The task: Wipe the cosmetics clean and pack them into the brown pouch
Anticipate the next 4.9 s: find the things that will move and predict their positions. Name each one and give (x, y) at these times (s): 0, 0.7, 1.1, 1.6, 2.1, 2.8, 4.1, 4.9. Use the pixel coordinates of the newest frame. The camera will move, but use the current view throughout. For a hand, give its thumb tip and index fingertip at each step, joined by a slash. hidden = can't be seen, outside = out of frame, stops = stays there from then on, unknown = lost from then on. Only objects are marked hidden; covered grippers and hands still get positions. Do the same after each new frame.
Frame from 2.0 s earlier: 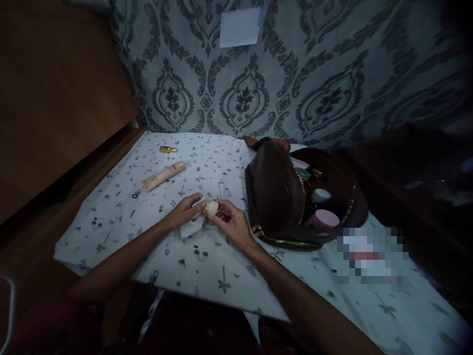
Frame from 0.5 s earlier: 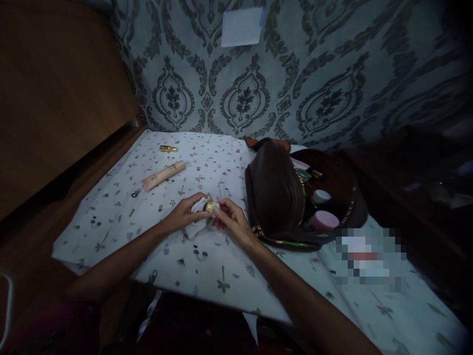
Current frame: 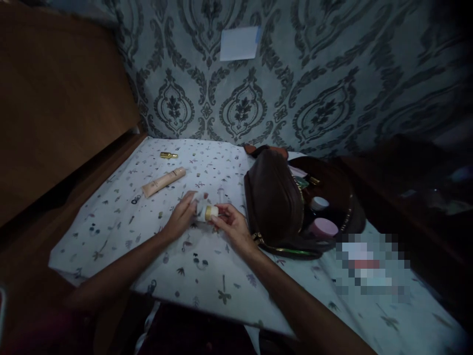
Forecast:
white wipe: (201, 228) (208, 223) (200, 235) (199, 213) (208, 228) (199, 222) (201, 214) (193, 217)
small cream bottle with yellow band: (211, 212) (219, 211) (212, 219) (212, 218) (209, 224) (205, 233) (210, 216) (208, 217)
right hand: (211, 216)/(215, 209) (214, 218)/(216, 206) (207, 226)/(207, 211) (203, 226)/(211, 213) (202, 236)/(206, 224) (198, 239)/(204, 229) (205, 227)/(207, 214) (205, 225)/(209, 213)

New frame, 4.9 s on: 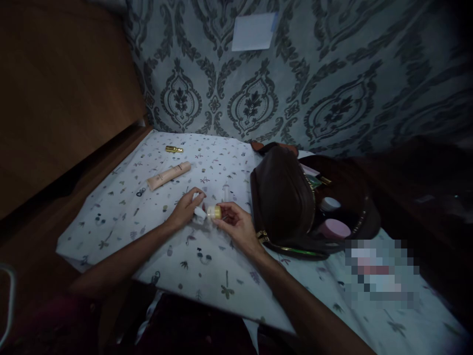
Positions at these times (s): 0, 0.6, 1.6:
white wipe: (199, 212) (212, 210) (211, 213)
left hand: (205, 193)/(205, 198) (214, 205)/(213, 208) (216, 217)/(222, 205)
right hand: (211, 220)/(215, 209) (213, 218)/(224, 193) (228, 213)/(220, 198)

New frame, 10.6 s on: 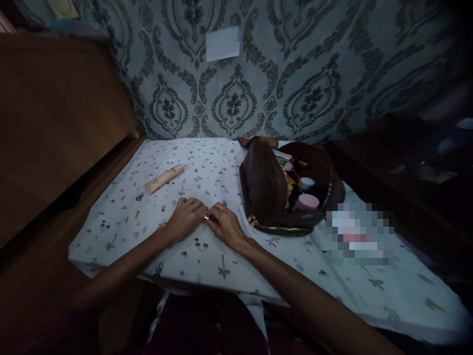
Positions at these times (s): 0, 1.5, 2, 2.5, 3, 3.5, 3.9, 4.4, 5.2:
white wipe: hidden (197, 211) (191, 207) (188, 200) (208, 200) (192, 199) (206, 201) (195, 202) (203, 203)
gold lipstick tube: (207, 216) (206, 210) (206, 207) (207, 203) (205, 205) (204, 206) (216, 204) (206, 201) (218, 196)
left hand: (204, 213)/(206, 213) (202, 216)/(202, 210) (200, 213)/(200, 208) (197, 203)/(195, 206) (211, 196)/(211, 193) (197, 187)/(193, 197) (208, 197)/(211, 192) (197, 186)/(202, 191) (212, 210)/(212, 207)
right hand: (207, 219)/(206, 220) (207, 210)/(207, 214) (209, 209)/(209, 208) (209, 209)/(210, 204) (208, 198)/(209, 208) (204, 211)/(204, 207) (210, 202)/(213, 210) (209, 202)/(210, 205) (209, 201)/(208, 196)

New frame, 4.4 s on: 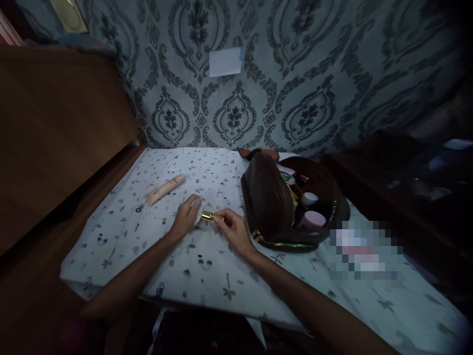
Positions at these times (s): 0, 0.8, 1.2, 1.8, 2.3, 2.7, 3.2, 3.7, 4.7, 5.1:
white wipe: (198, 216) (206, 217) (207, 217) (207, 221) (200, 219) (201, 220) (199, 219) (197, 218) (195, 208) (196, 211)
gold lipstick tube: (210, 216) (222, 210) (221, 210) (217, 222) (215, 221) (217, 218) (215, 217) (213, 217) (213, 210) (214, 210)
left hand: (200, 200)/(204, 204) (216, 225)/(215, 221) (217, 224)/(210, 224) (209, 214)/(214, 206) (203, 204)/(201, 215) (209, 209)/(210, 216) (204, 205)/(199, 214) (203, 201)/(197, 214) (208, 206)/(207, 206) (204, 202)/(201, 213)
right hand: (213, 216)/(214, 220) (213, 217)/(212, 210) (214, 214)/(212, 210) (209, 224)/(208, 224) (210, 225)/(210, 220) (211, 221)/(211, 214) (211, 220)/(210, 216) (215, 216)/(211, 219) (221, 208)/(216, 208) (216, 216)/(217, 207)

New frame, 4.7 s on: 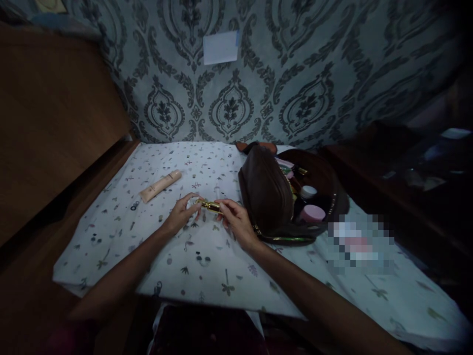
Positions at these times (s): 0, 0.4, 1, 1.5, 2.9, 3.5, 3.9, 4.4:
right hand: (219, 204)/(214, 204) (214, 212)/(215, 203) (215, 211)/(215, 205) (219, 205)/(214, 203) (211, 214)/(214, 207) stops

